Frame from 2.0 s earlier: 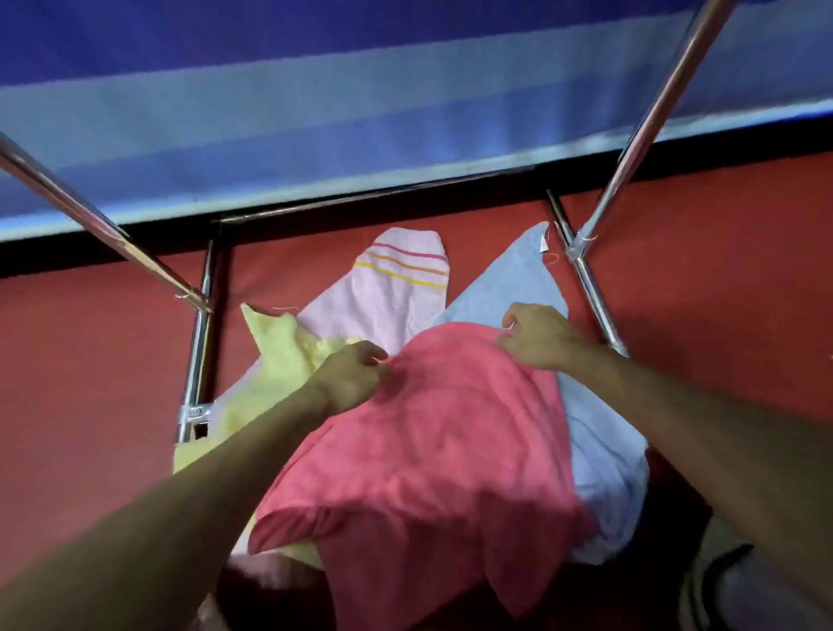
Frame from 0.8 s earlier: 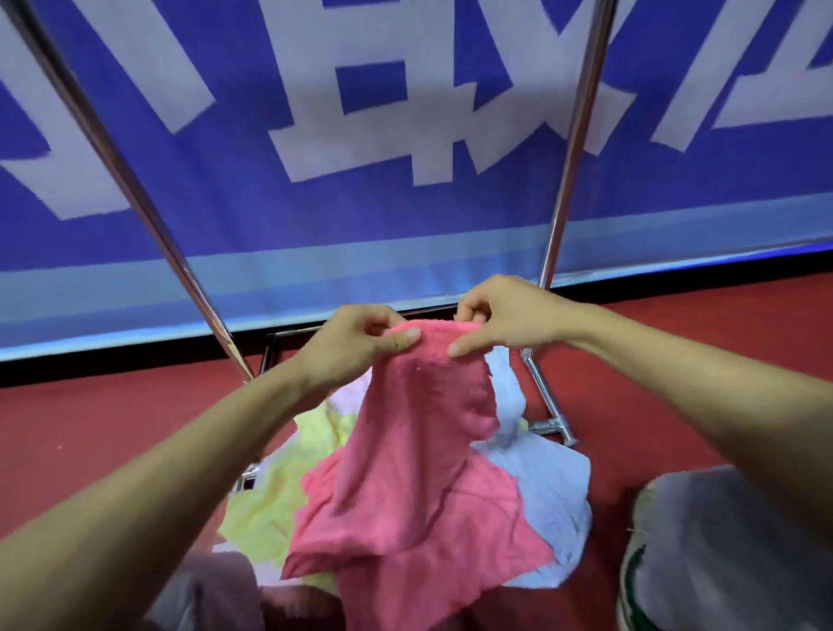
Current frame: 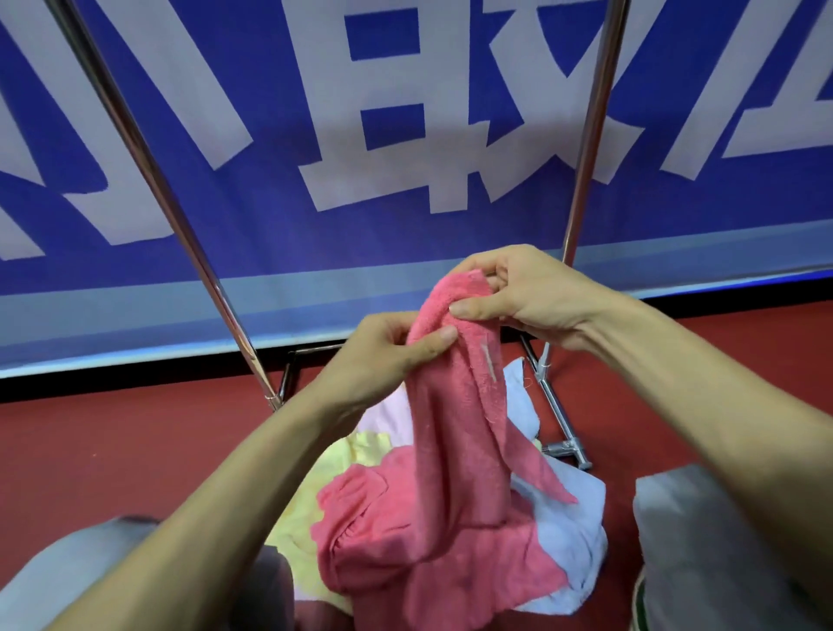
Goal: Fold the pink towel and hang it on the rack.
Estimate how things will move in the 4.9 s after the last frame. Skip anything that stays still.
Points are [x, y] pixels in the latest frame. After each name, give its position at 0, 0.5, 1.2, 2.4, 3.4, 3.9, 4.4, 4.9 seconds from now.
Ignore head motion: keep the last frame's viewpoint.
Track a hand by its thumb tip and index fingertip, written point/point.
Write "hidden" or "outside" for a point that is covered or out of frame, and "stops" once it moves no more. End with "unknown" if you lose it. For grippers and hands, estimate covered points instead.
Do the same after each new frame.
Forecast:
pink towel: [456, 449] [422, 477] [388, 450] [386, 452] [429, 463] [411, 469] [393, 475] [379, 456]
left hand: [454, 330]/[464, 338] [438, 336]/[435, 331] [303, 249]/[313, 278] [320, 276]/[325, 284] [397, 312]/[416, 316] [383, 301]/[397, 299] [380, 319]/[392, 321] [310, 269]/[322, 265]
right hand: [449, 317]/[437, 297] [435, 334]/[444, 329] [436, 367]/[462, 364] [449, 329]/[445, 324] [408, 313]/[429, 316] [426, 343]/[407, 303] [409, 385]/[427, 372] [454, 315]/[467, 312]

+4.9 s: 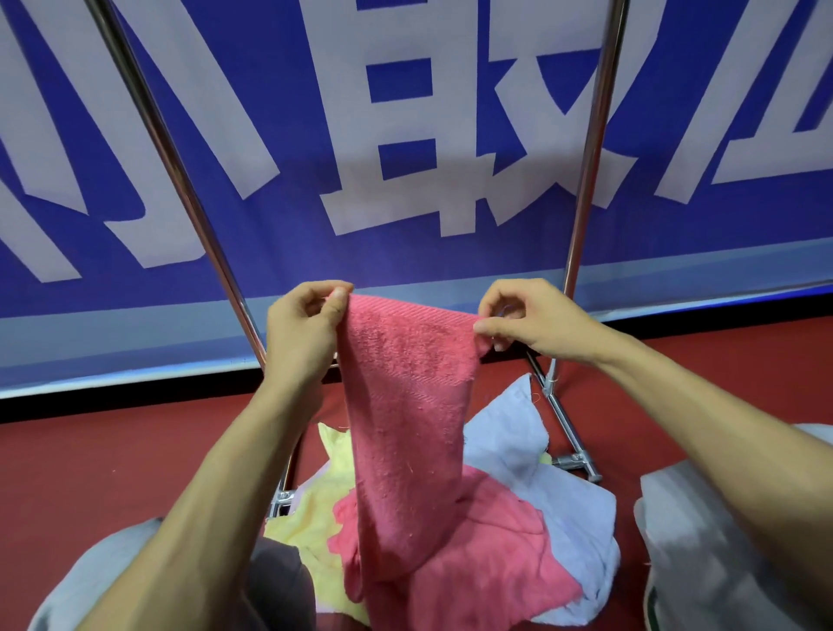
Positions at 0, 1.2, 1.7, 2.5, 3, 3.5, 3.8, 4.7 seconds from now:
pink towel: [407, 455] [418, 433] [402, 272] [452, 236] [456, 365] [451, 370] [464, 400] [452, 421]
left hand: [345, 287]/[356, 284] [369, 302]/[368, 295] [281, 16]/[285, 25] [327, 12]/[333, 16] [398, 282]/[404, 287] [384, 278]/[397, 282] [391, 282]/[398, 287] [393, 356]/[423, 292]
right hand: [471, 328]/[484, 325] [492, 275]/[479, 275] outside outside [491, 256]/[484, 255] [494, 256]/[484, 255] [489, 268]/[480, 265] [439, 292]/[439, 296]

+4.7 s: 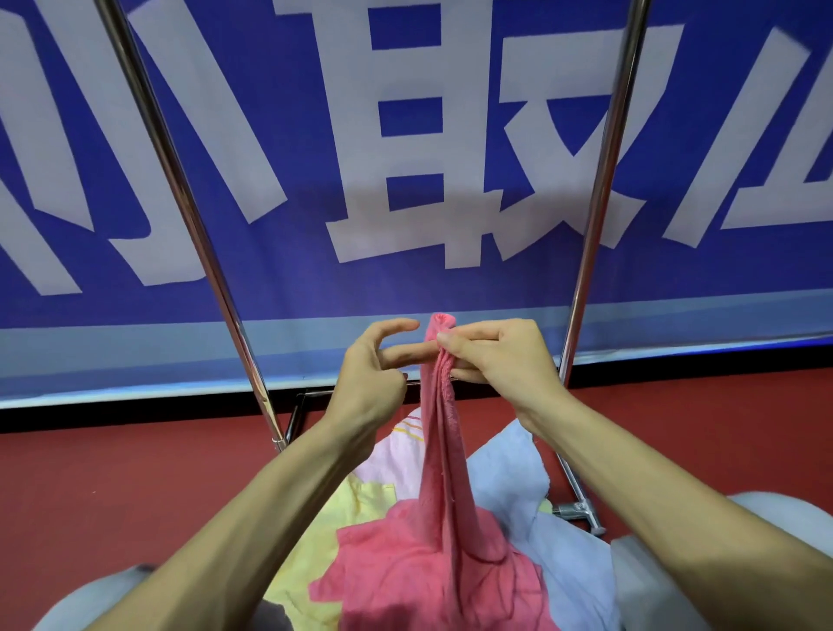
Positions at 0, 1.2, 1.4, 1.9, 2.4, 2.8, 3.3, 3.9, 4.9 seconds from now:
pink towel: [445, 475] [447, 467] [450, 431] [451, 253] [456, 218] [477, 291] [451, 403] [453, 460] [461, 495]
left hand: [386, 399]/[422, 332] [445, 329]/[430, 336] [433, 262]/[433, 265] outside outside outside [382, 183]/[382, 198] [362, 331]/[405, 383] [421, 358]/[431, 365]
right hand: [438, 334]/[438, 338] [457, 323]/[454, 316] [464, 250]/[454, 236] outside outside outside [458, 279]/[449, 285] [445, 337]/[440, 337] [473, 335]/[453, 373]

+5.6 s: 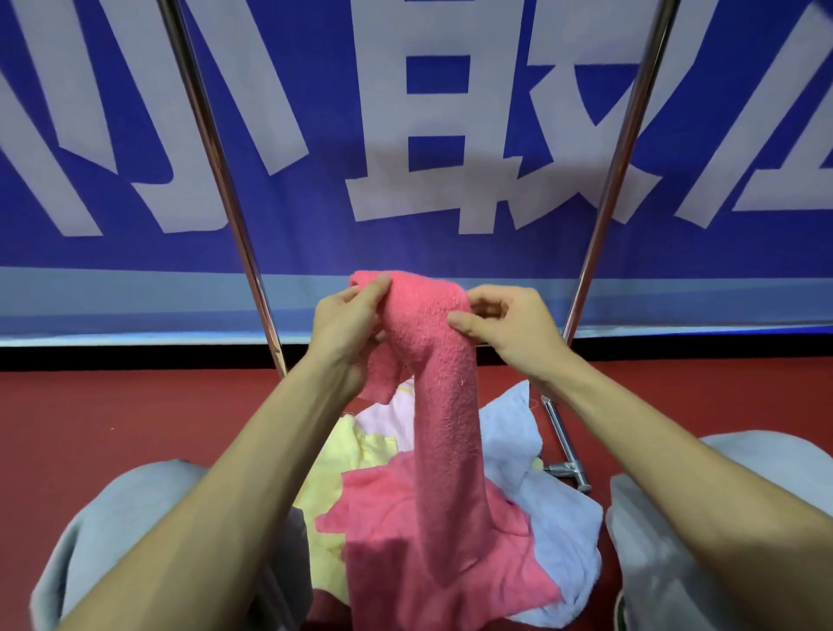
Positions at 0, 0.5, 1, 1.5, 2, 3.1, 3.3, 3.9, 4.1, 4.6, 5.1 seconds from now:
pink towel: [442, 390] [477, 376] [419, 393] [441, 386] [489, 368] [455, 389] [478, 392] [466, 285] [450, 228] [340, 3] outside
left hand: [391, 272]/[394, 289] [455, 326]/[461, 328] [408, 281]/[413, 290] [403, 292]/[400, 292] [470, 328]/[469, 342] [436, 302]/[439, 310] [454, 299]/[463, 314] [480, 151]/[500, 157] [417, 21]/[431, 44] outside outside
right hand: [445, 318]/[445, 311] [484, 282]/[485, 280] [451, 295]/[424, 328] [451, 315]/[446, 301] [491, 275]/[485, 267] [462, 300]/[461, 268] [483, 284]/[472, 280] [528, 136]/[497, 156] [463, 68]/[429, 92] outside outside

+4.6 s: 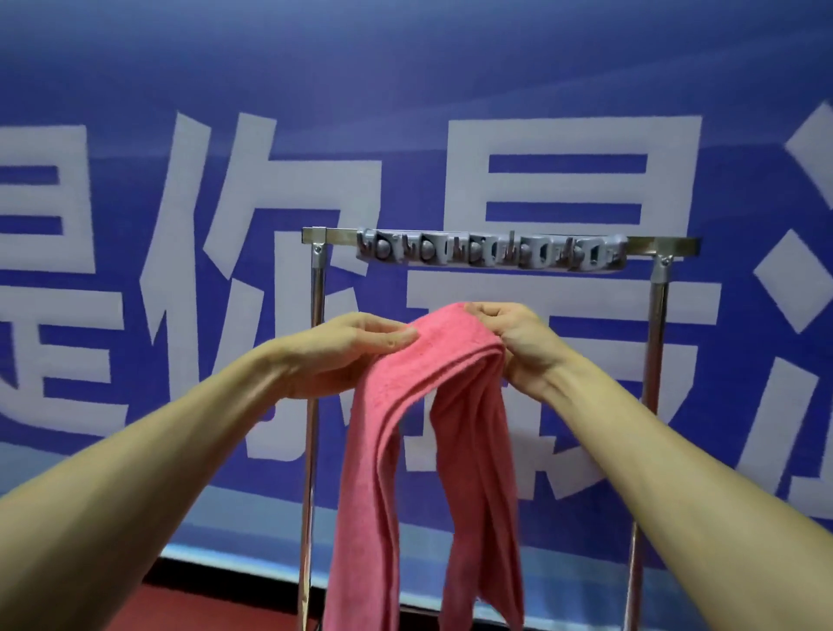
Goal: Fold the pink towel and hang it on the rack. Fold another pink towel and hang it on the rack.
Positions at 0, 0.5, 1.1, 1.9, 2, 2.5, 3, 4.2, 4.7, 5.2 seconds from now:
pink towel: [423, 416] [364, 339] [359, 335] [363, 410] stops
left hand: [418, 341]/[434, 362] [344, 261]/[354, 274] [352, 259]/[356, 252] [418, 395]/[436, 386] [437, 452]/[456, 450] outside outside outside/[483, 608] outside [459, 609]/outside
right hand: [453, 318]/[438, 322] [379, 247]/[379, 253] [390, 257]/[382, 254] [468, 422]/[463, 418] [496, 478]/[490, 473] outside outside outside [519, 586]/[515, 594] [538, 589]/[534, 600]

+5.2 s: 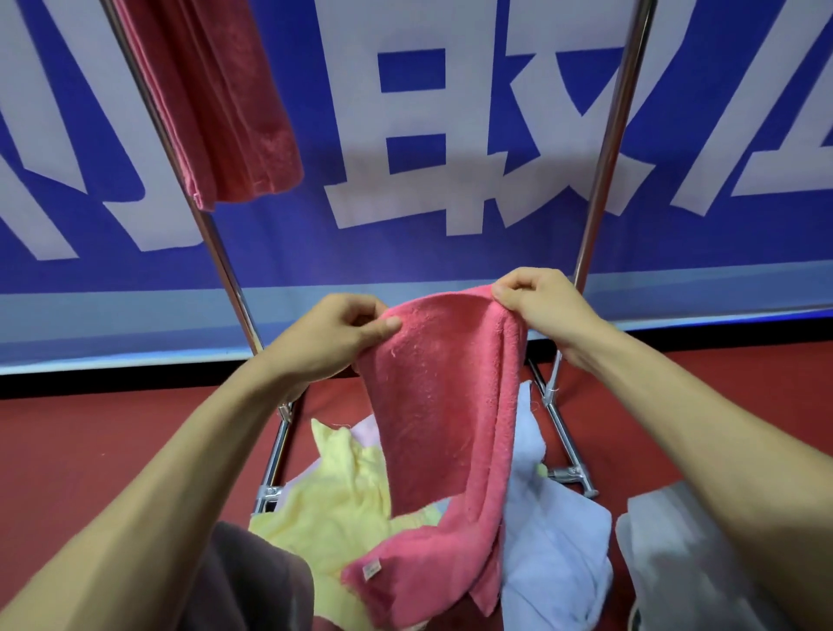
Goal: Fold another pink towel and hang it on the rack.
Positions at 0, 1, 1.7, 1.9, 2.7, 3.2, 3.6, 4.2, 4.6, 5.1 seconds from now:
pink towel: [456, 449] [419, 476] [379, 437] [350, 434] [432, 474] [443, 498] [424, 505] [359, 473] [360, 430] [335, 68]
left hand: [402, 316]/[393, 340] [390, 302]/[389, 302] [270, 249]/[282, 244] [248, 268]/[251, 259] [398, 302]/[397, 308] [432, 331]/[438, 325] [404, 307]/[422, 309] [315, 281]/[329, 277] [299, 168]/[310, 168] outside
right hand: [492, 287]/[487, 298] [428, 317]/[425, 328] [444, 382]/[456, 376] [464, 398]/[475, 396] [433, 331]/[446, 329] [422, 321]/[432, 327] [423, 364]/[432, 370] [463, 304]/[460, 315] [481, 142]/[483, 171] outside

